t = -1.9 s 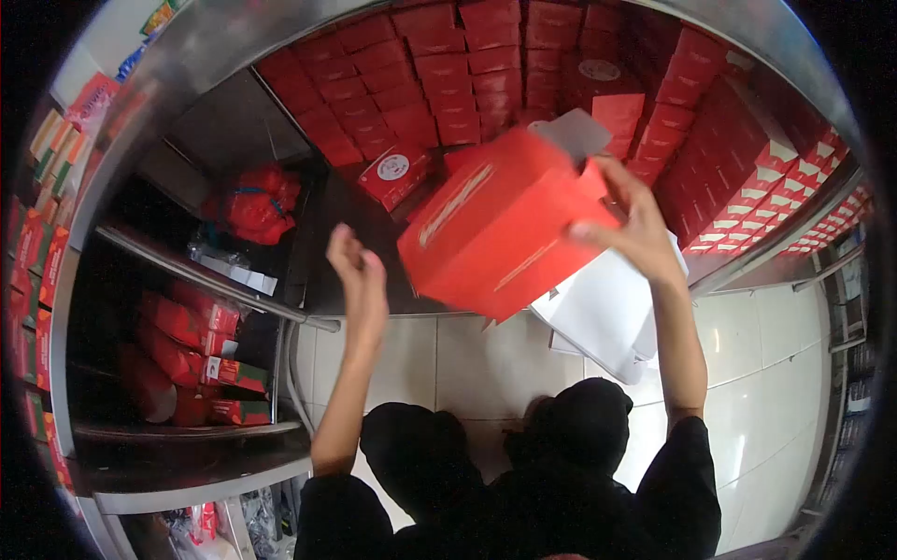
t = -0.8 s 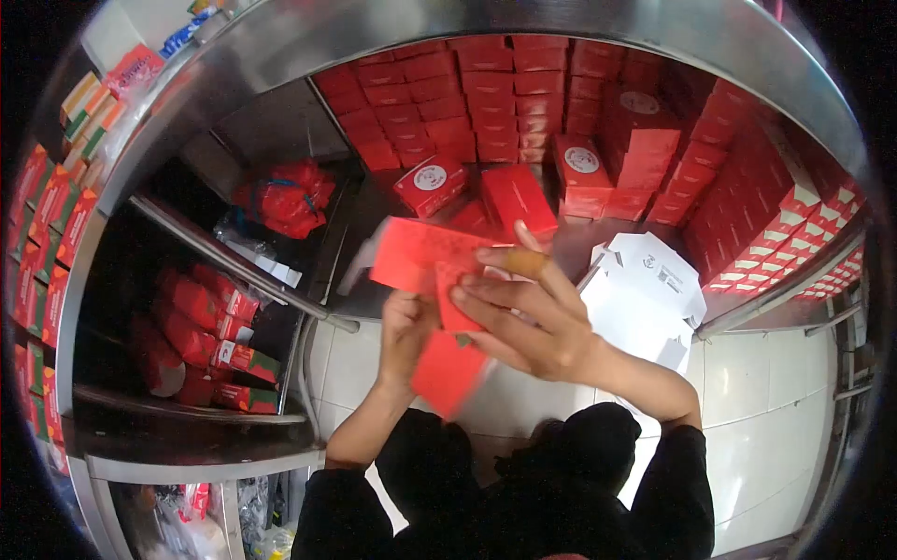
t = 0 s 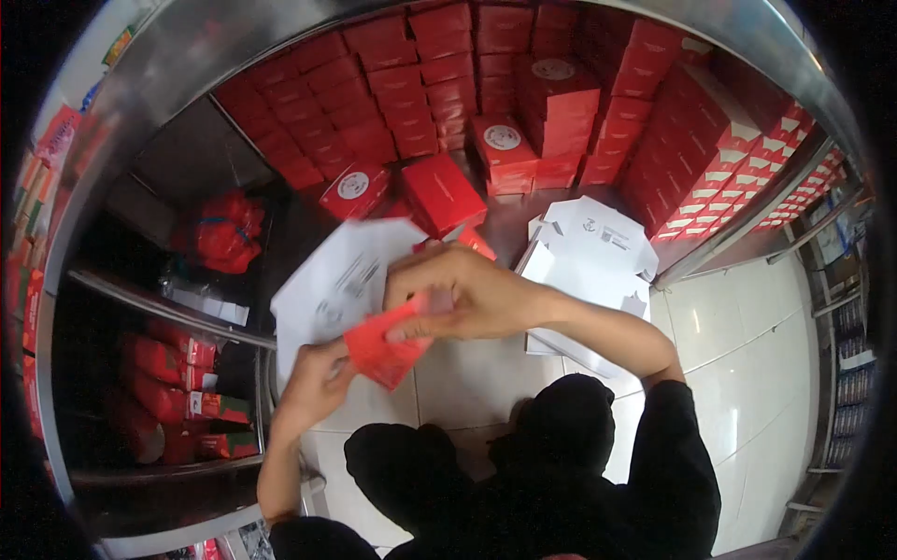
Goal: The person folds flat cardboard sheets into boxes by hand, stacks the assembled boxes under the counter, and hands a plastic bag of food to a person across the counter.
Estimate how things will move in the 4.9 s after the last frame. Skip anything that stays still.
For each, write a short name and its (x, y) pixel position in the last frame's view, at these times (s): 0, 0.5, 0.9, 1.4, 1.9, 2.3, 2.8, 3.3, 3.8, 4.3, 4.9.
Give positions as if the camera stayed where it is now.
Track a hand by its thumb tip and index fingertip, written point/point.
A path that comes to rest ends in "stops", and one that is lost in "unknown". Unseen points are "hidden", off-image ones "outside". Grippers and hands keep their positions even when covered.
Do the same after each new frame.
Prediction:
red cardboard food box: (367, 301) (294, 337) (286, 350) (288, 304) (294, 332) (320, 313) (325, 316) (317, 301) (328, 312) (345, 322) (328, 317)
left hand: (360, 367)/(365, 352) (306, 380)/(306, 372) (298, 378)/(300, 371) (237, 345)/(198, 329) (252, 335)/(242, 335) (268, 330)/(291, 330) (281, 321)/(292, 321) (270, 324)/(277, 326) (353, 280)/(359, 283) (362, 288)/(365, 288) (352, 284)/(359, 284)
right hand: (407, 345)/(398, 324) (340, 375)/(320, 355) (317, 374)/(307, 359) (314, 367)/(317, 360) (305, 309)/(302, 271) (349, 273)/(349, 270) (353, 279)/(356, 283) (355, 284)/(370, 270) (370, 292)/(369, 285) (360, 282)/(364, 280) (359, 285)/(362, 281)

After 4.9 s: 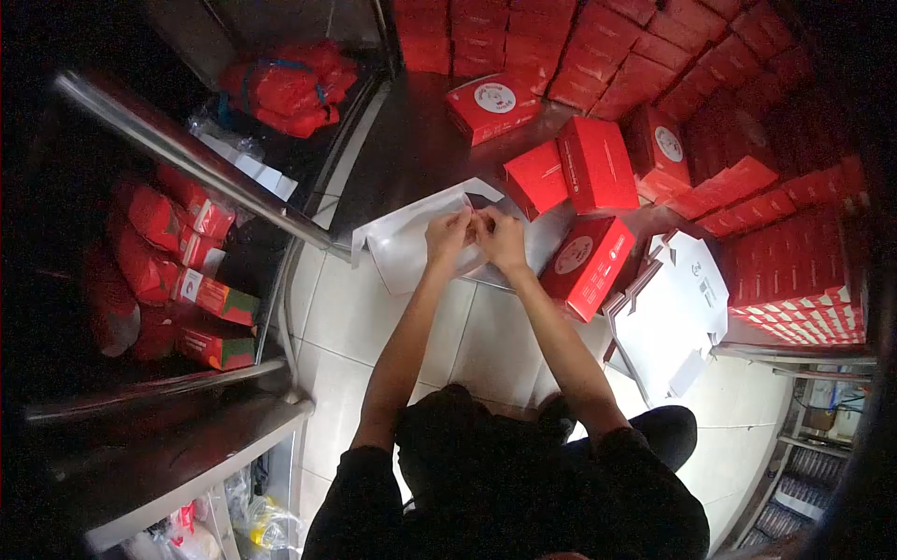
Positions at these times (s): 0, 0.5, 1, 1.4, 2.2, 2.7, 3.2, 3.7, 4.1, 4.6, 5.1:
red cardboard food box: (418, 238) (425, 235) (418, 251) (434, 267) (492, 362) (533, 276) (556, 266) (849, 215) (741, 169) (796, 189) (796, 189)
red cardboard food box: (597, 165) (597, 165) (597, 165) (597, 165) (597, 165) (597, 165) (597, 165) (597, 165) (597, 165) (593, 162) (657, 163)
left hand: (466, 212)/(471, 215) (471, 207)/(472, 218) (353, 226)/(341, 220) (355, 238)/(378, 247) (429, 277)/(419, 233) (414, 258)/(410, 246) (433, 280)/(424, 243) (382, 244)/(352, 215) (520, 223)/(503, 193) (580, 161)/(563, 168) (648, 209)/(621, 134)
right hand: (477, 218)/(479, 214) (481, 219)/(482, 219) (493, 210)/(490, 202) (484, 236)/(484, 231) (491, 278)/(461, 211) (483, 235)/(479, 226) (491, 265)/(471, 225) (564, 145)/(593, 95) (681, 136)/(701, 134) (612, 154)/(639, 158) (758, 261)/(746, 178)

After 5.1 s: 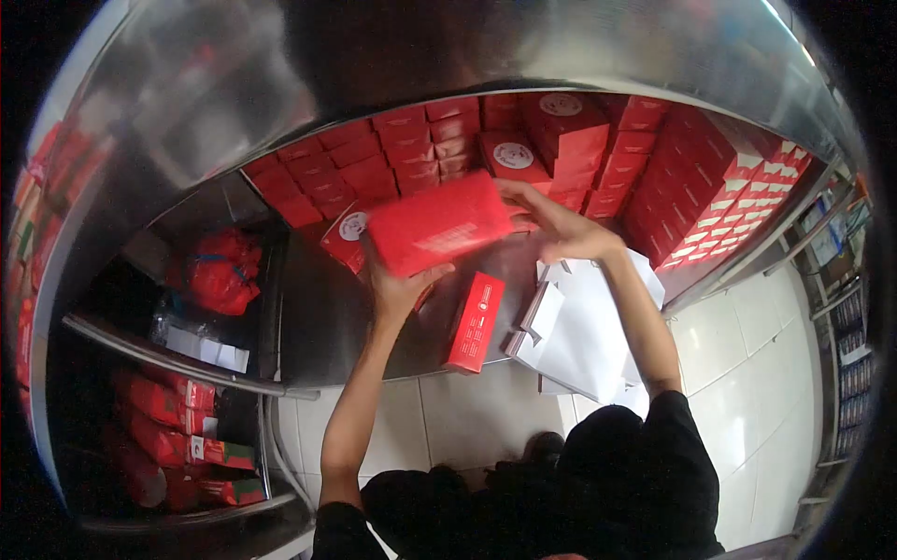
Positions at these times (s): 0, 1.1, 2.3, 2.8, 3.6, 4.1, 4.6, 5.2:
red cardboard food box: (439, 224) (472, 212) (512, 141) (512, 146) hidden hidden hidden hidden
red cardboard food box: (475, 322) (439, 316) (445, 277) (432, 191) (519, 125) stops
red cardboard food box: (406, 277) (406, 277) (406, 277) (406, 277) (429, 256) (416, 221) (444, 265) (574, 125)
left hand: (443, 267)/(395, 225) (434, 307)/(401, 273) (425, 262)/(427, 245) (398, 217)/(407, 202) (428, 282)/(409, 258) (357, 245)/(407, 222) (381, 253)/(406, 239) (383, 228)/(354, 205)
right hand: (521, 250)/(491, 183) (506, 188)/(489, 158) (504, 163)/(503, 148) (432, 234)/(469, 166) (480, 134)/(483, 109) (454, 289)/(445, 204) (496, 284)/(459, 255) (551, 148)/(547, 122)

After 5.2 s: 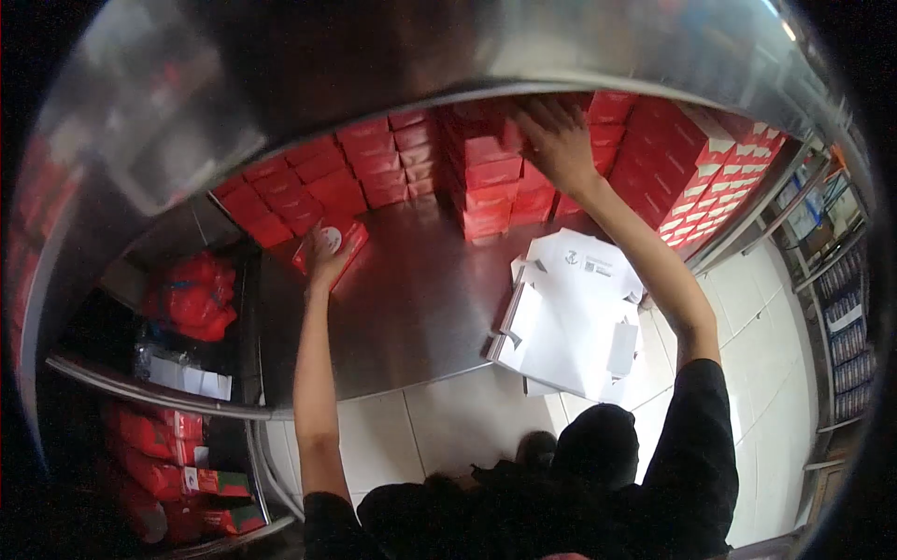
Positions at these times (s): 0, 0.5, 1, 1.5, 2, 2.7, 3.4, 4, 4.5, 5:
red cardboard food box: (540, 123) (555, 144) (551, 105) (551, 105) (551, 105) (551, 105) hidden hidden hidden hidden
red cardboard food box: (331, 246) (331, 250) (374, 328) (375, 245) (441, 104) hidden hidden hidden hidden hidden
red and white folding cardboard box: (569, 315) (569, 315) (569, 315) (569, 315) (569, 315) (569, 320) (561, 316) (474, 291) (367, 319) (364, 308)
left hand: (353, 242)/(322, 220) (354, 291)/(320, 260) (379, 363)/(346, 337) (326, 278)/(344, 272) (449, 96)/(435, 116) (586, 256)/(580, 256) (630, 338)/(611, 329) (483, 310)/(513, 293) (375, 365)/(382, 336) (387, 363)/(405, 347)
right hand: (517, 148)/(511, 123) (540, 122)/(541, 101) (425, 344)/(406, 291) (404, 234)/(407, 199) (630, 286)/(636, 279) (640, 352)/(641, 355) (654, 346)/(631, 351) (564, 442)/(559, 369) (439, 404)/(421, 364) (439, 367)/(425, 328)

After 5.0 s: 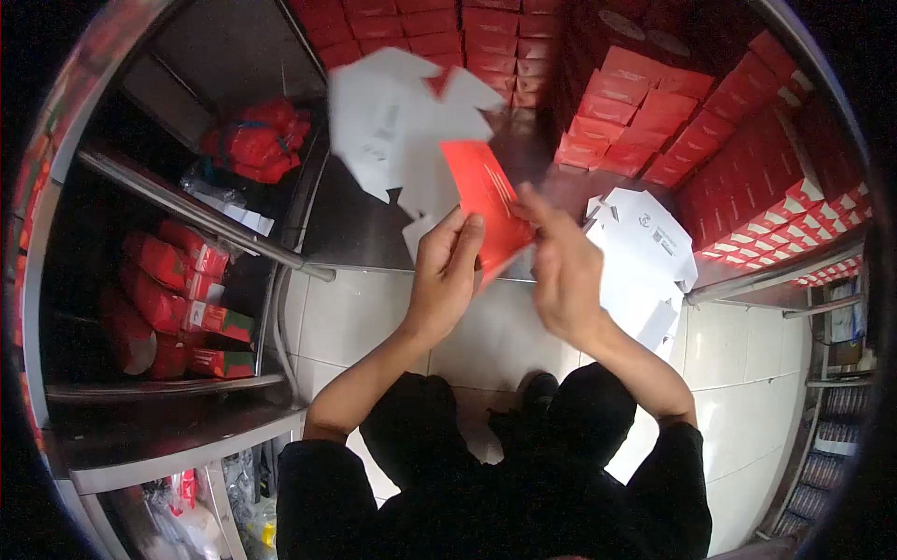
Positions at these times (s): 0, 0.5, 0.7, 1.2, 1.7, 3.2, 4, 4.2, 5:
red and white folding cardboard box: (448, 175) (516, 246) (496, 265) (488, 277) (467, 195) (431, 228) (430, 221) (427, 229) (402, 232)
left hand: (477, 213)/(496, 208) (491, 235)/(482, 246) (485, 229)/(471, 251) (469, 225)/(471, 222) (412, 231)/(420, 204) (456, 262)/(467, 242) (426, 274)/(425, 268) (426, 278)/(425, 273) (327, 181)/(333, 183)
right hand: (530, 233)/(528, 193) (538, 222)/(541, 204) (516, 288)/(516, 220) (506, 296)/(525, 228) (480, 281)/(489, 231) (467, 266)/(465, 245) (477, 262)/(472, 254) (475, 270)/(472, 263) (452, 198)/(460, 146)

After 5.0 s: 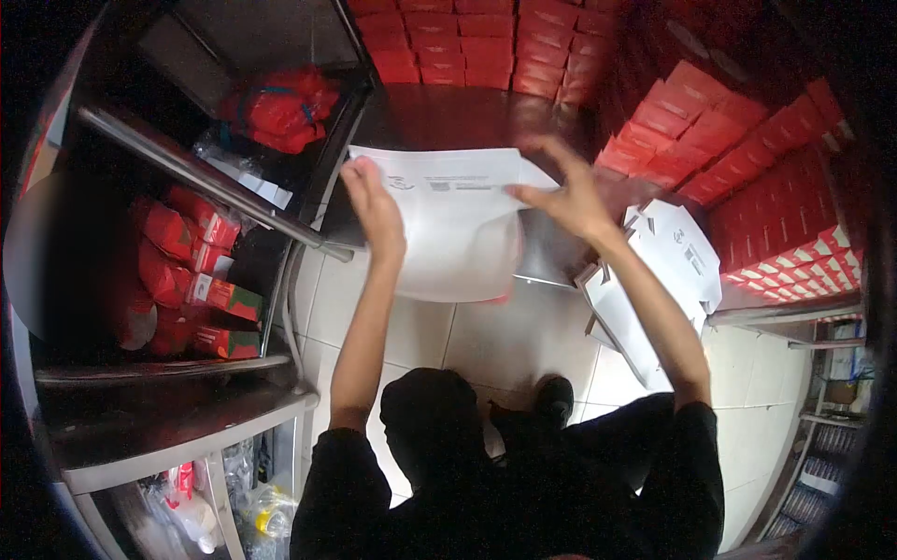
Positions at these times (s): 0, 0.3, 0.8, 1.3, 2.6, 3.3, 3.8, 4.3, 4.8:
red and white folding cardboard box: (448, 224) (446, 204) (160, 505) hidden hidden hidden hidden hidden hidden
left hand: (370, 157)/(374, 160) (406, 190)/(362, 173) outside unknown
right hand: (510, 193)/(522, 138) (483, 174)/(497, 149) outside/(205, 546) unknown

